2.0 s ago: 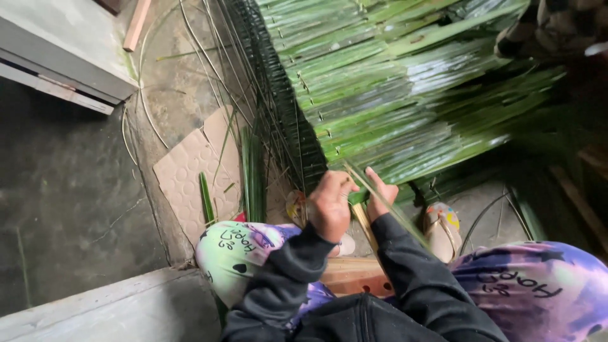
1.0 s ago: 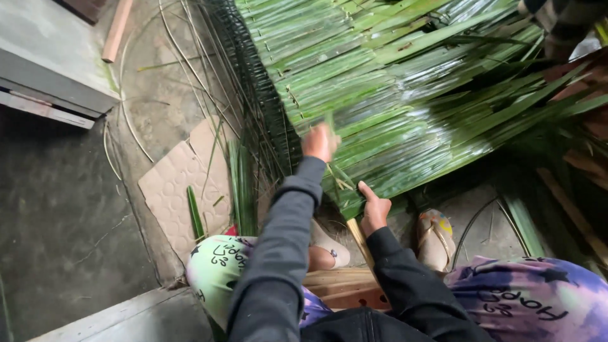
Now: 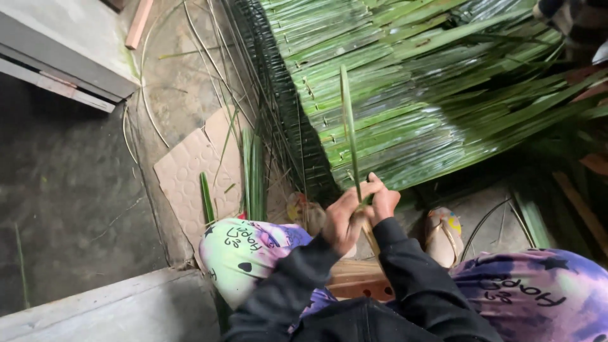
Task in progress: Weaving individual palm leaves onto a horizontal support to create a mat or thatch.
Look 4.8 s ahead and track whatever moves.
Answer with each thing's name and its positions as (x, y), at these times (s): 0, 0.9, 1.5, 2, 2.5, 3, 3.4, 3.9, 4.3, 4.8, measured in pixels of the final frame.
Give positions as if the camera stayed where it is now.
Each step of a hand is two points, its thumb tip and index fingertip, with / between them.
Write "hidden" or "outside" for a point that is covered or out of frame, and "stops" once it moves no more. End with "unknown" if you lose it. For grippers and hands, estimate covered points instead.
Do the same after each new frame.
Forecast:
thin green stitching strip: (351, 138) (398, 133) (442, 95) hidden hidden hidden hidden hidden hidden hidden
bunch of green palm leaves: (253, 181) (253, 181) (253, 181) (253, 181) (265, 191) (231, 189) (233, 181) (238, 166) (265, 171) (265, 168)
narrow green palm leaf: hidden hidden hidden hidden hidden hidden hidden hidden (195, 190) (170, 233)
left hand: (378, 214)/(378, 191) (404, 266)/(412, 239) (342, 296)/(354, 291) (174, 253)/(149, 244) (280, 230)/(262, 226) (246, 217)/(239, 202) (239, 213)/(236, 200) (254, 238)/(246, 221) (231, 235)/(226, 229) (273, 242)/(247, 213)
right hand: (371, 174)/(373, 180) (376, 174)/(378, 177) (378, 173)/(378, 174) (418, 173)/(402, 173) (477, 214)/(465, 207) (486, 233)/(468, 223) (416, 231)/(398, 224) (238, 192)/(247, 172) (253, 178)/(248, 168) (255, 166)/(251, 156)

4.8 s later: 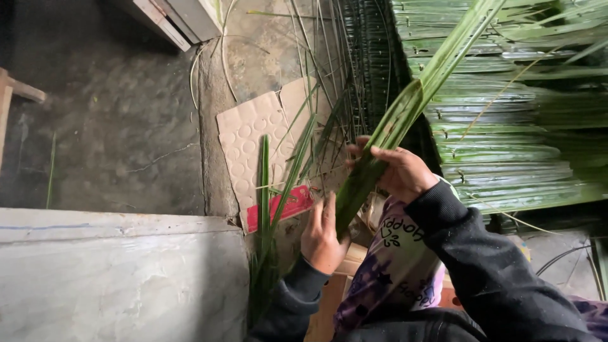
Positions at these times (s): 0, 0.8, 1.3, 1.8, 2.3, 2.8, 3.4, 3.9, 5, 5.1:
bunch of green palm leaves: (378, 152) (366, 163) (372, 159) (384, 146) (363, 157) (373, 146) (378, 139) (375, 144) (419, 167) (418, 167)
narrow green palm leaf: (285, 195) (285, 195) (285, 195) (285, 195) (285, 195) (285, 195) (285, 195) (285, 195) (275, 188) (275, 186)
left hand: (347, 230)/(335, 194) (321, 234)/(348, 234) (327, 232)/(329, 238) (226, 198)/(199, 189) (349, 182)/(341, 169) (369, 162)/(357, 149) (365, 158)/(352, 155) (365, 180)/(356, 180) (291, 218)/(290, 216) (294, 213)/(293, 215)
right hand: (373, 147)/(360, 136) (386, 135)/(387, 130) (381, 141)/(375, 132) (386, 140)/(380, 125) (397, 132)/(379, 132) (405, 127)/(373, 129) (375, 139)/(369, 131) (371, 144)/(364, 131) (406, 144)/(397, 131) (405, 143)/(395, 130)

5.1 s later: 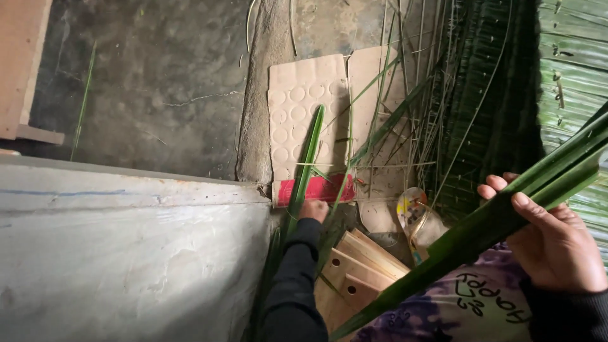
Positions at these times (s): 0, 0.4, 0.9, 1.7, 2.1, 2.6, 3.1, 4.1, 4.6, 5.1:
bunch of green palm leaves: (499, 217) (497, 212) (494, 210) (506, 217) (487, 206) (483, 203) (478, 205) (456, 219) (444, 207) (437, 207)
narrow green palm leaf: (339, 195) (339, 195) (339, 195) (339, 195) (339, 195) (330, 187) (332, 182) (458, 289) (424, 234) (469, 239)
broad green palm leaf: (298, 195) (300, 188) (286, 176) (273, 172) (292, 191) (307, 200) stops
left hand: (323, 205)/(320, 205) (304, 206)/(291, 196) (295, 191)/(283, 186) (275, 183)/(270, 170) (287, 198)/(285, 191) (322, 197)/(318, 189) (326, 192)/(317, 187) (368, 267)/(382, 252) (367, 225)/(368, 219) (391, 221)/(399, 214)
right hand: (524, 202)/(511, 179) (520, 200)/(507, 179) (518, 198)/(506, 176) (535, 198)/(527, 174) (504, 192)/(494, 172) (502, 193)/(490, 174) (490, 193)/(479, 176) (473, 211)/(449, 194) (440, 214)/(440, 206) (429, 227)/(441, 213)

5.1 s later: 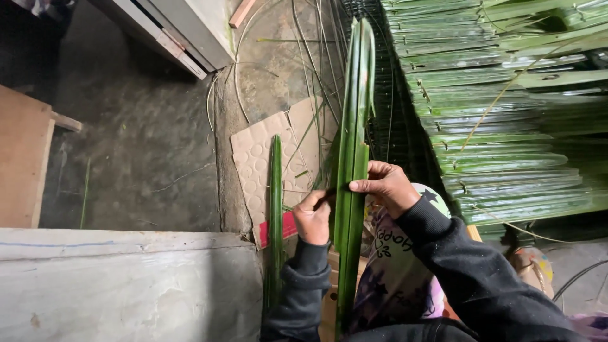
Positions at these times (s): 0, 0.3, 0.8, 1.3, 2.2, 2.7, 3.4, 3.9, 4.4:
bunch of green palm leaves: (353, 176) (354, 171) (353, 171) (352, 170) (359, 170) (392, 178) (375, 174) (366, 171) (386, 184)
broad green palm leaf: (275, 219) (275, 219) (275, 219) (275, 219) (275, 219) (275, 219) (276, 198) (273, 177) (360, 175)
left hand: (330, 202)/(333, 193) (337, 198)/(337, 196) (353, 199)/(341, 192) (349, 198)/(340, 185) (351, 205)/(346, 201) (349, 244)/(350, 238) (277, 212)/(271, 209) (282, 219)/(271, 202) (330, 253)/(318, 234)
right hand: (349, 191)/(355, 179) (350, 187)/(360, 180) (345, 184)/(359, 178) (339, 188)/(354, 169) (343, 169)/(338, 164) (381, 171)/(393, 184) (378, 170)/(367, 166) (365, 174)/(355, 168) (378, 196)/(371, 192)

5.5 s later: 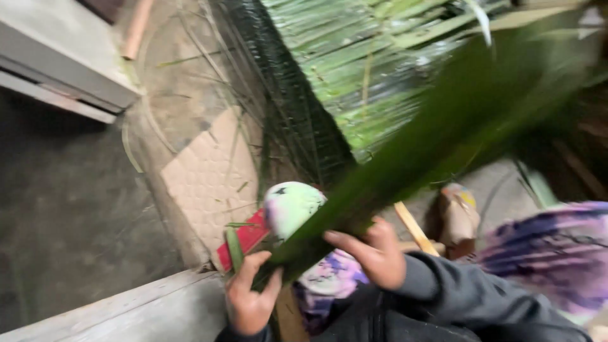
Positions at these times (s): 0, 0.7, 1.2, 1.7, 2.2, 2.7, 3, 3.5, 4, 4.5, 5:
bunch of green palm leaves: (375, 185) (382, 216) (370, 220) (384, 213) (389, 209) (393, 206) (390, 209) (392, 208) (401, 199) (425, 196) (452, 184)
left hand: (281, 274)/(272, 255) (372, 219)/(370, 210) (269, 164)/(239, 145) (375, 218)/(371, 201) (381, 218)/(376, 209) (384, 218)/(378, 208) (383, 211)/(376, 203) (382, 214)/(364, 203) (381, 220)/(371, 217) (391, 202)/(381, 202) (397, 205)/(387, 201)
right hand: (337, 241)/(331, 237) (417, 195)/(423, 197) (419, 193)/(426, 195) (417, 194)/(422, 196) (415, 193)/(419, 195) (409, 194)/(414, 201) (408, 197)/(412, 202) (409, 194)/(412, 199) (411, 195)/(411, 202) (410, 198)/(413, 209) (419, 194)/(431, 193)

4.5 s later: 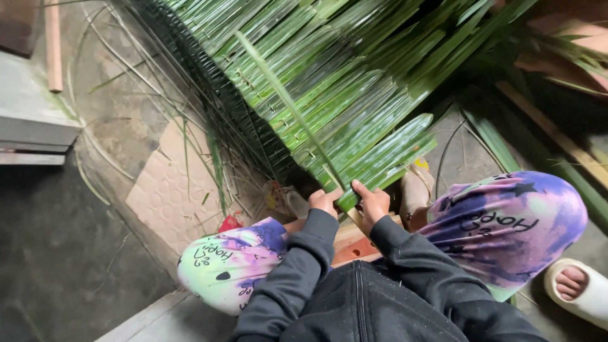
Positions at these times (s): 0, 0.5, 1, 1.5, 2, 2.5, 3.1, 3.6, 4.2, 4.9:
bunch of green palm leaves: (371, 171) (389, 155) (398, 158) (393, 152) (392, 147) (392, 154) (394, 183) (388, 171) (382, 148) (374, 149)
left hand: (340, 184)/(332, 185) (344, 188)/(335, 185) (344, 189)/(334, 186) (343, 191)/(334, 187) (343, 187)/(334, 185) (342, 186)/(332, 184) (327, 192)/(332, 196) (323, 184)/(330, 190) (325, 175)/(317, 175) (328, 170)/(316, 173)
right hand: (353, 179)/(361, 187) (356, 177)/(370, 171) (426, 130)/(412, 135) (394, 123)/(412, 110) (388, 113)/(416, 97) (385, 134)/(398, 142) (405, 161)/(425, 173) (395, 149)/(414, 161) (376, 131)/(392, 139) (378, 131)/(386, 146)

